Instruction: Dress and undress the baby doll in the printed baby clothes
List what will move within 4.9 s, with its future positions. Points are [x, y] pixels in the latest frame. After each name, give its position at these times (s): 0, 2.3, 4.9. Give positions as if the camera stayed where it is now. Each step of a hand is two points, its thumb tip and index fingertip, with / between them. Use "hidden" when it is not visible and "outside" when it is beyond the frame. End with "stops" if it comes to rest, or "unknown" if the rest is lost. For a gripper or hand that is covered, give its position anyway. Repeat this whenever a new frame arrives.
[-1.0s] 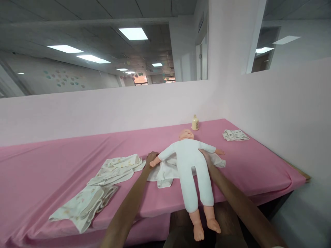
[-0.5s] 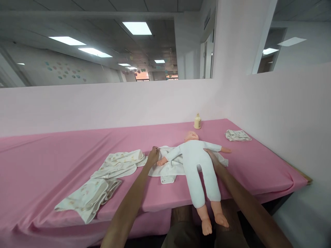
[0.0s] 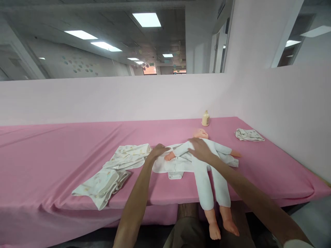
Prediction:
printed long-sleeved baby shirt: [182, 161] [184, 155] [215, 159]
left hand: [171, 148]/[164, 151] [183, 168]/[178, 171] [227, 149]/[221, 150]
right hand: [189, 149]/[187, 142] [184, 143]/[185, 141] [232, 145]/[232, 146]

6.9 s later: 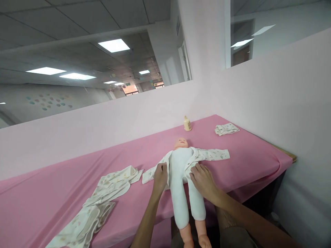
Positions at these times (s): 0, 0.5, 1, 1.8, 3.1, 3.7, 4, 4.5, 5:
left hand: [166, 162]/[166, 169] [179, 156]/[176, 157] [175, 152]/[176, 153] [172, 152]/[174, 155] [179, 151]/[180, 151] [180, 151]/[178, 149] [180, 150]/[177, 149] [178, 157]/[177, 153] [179, 157]/[181, 158]
right hand: [193, 173]/[193, 176] [194, 153]/[198, 157] [186, 150]/[184, 151] [187, 147]/[184, 148] [182, 150]/[179, 149] [184, 154]/[178, 153] [183, 154]/[180, 151] [188, 156]/[185, 154] [189, 157]/[188, 159]

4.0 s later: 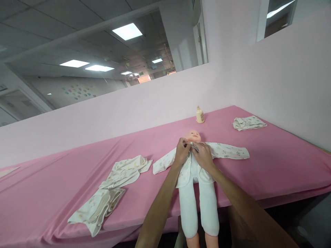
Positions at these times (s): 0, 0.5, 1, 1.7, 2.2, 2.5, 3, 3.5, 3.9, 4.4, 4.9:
left hand: [190, 144]/[187, 142] [188, 151]/[186, 147] [189, 151]/[192, 153] [193, 151]/[195, 153] [193, 152]/[196, 153] stops
right hand: [194, 148]/[190, 145] [199, 151]/[196, 148] [201, 153]/[200, 154] [198, 150]/[195, 150] [197, 151]/[193, 151] [197, 152]/[193, 150] [197, 152]/[193, 149] [196, 154]/[193, 147] [199, 151]/[196, 149] [198, 152]/[194, 150] [198, 152]/[196, 152]

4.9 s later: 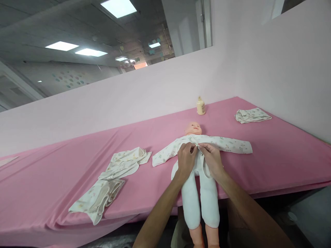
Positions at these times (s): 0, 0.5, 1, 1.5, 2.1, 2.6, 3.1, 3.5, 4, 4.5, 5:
left hand: [195, 147]/[196, 149] [194, 147]/[198, 150] [193, 146]/[196, 150] [191, 146]/[194, 148] [190, 160]/[190, 159] [185, 162]/[189, 163] [189, 158]/[192, 159] [194, 159]/[196, 159] [193, 159]/[198, 161] [193, 157]/[196, 164] [191, 159]/[193, 163]
right hand: [199, 146]/[197, 145] [197, 146]/[195, 145] [196, 150]/[193, 145] [195, 154]/[192, 146] [203, 160]/[201, 160] [205, 164]/[201, 161] [205, 160]/[202, 159] [201, 157]/[197, 156] [199, 165]/[193, 160] [199, 168]/[189, 162] [197, 171]/[193, 158]

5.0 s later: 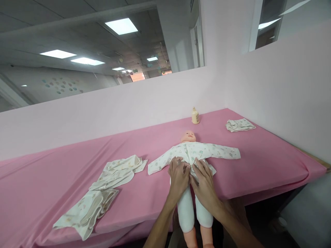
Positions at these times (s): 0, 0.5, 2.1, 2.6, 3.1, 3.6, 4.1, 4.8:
left hand: [187, 165]/[189, 169] [185, 172]/[184, 162] unknown
right hand: [193, 176]/[189, 164] [194, 185]/[190, 173] [198, 242]/[190, 239] [203, 241]/[200, 238] [204, 246]/[190, 232] [205, 246]/[195, 235] [204, 244]/[195, 236] [205, 241]/[197, 238]

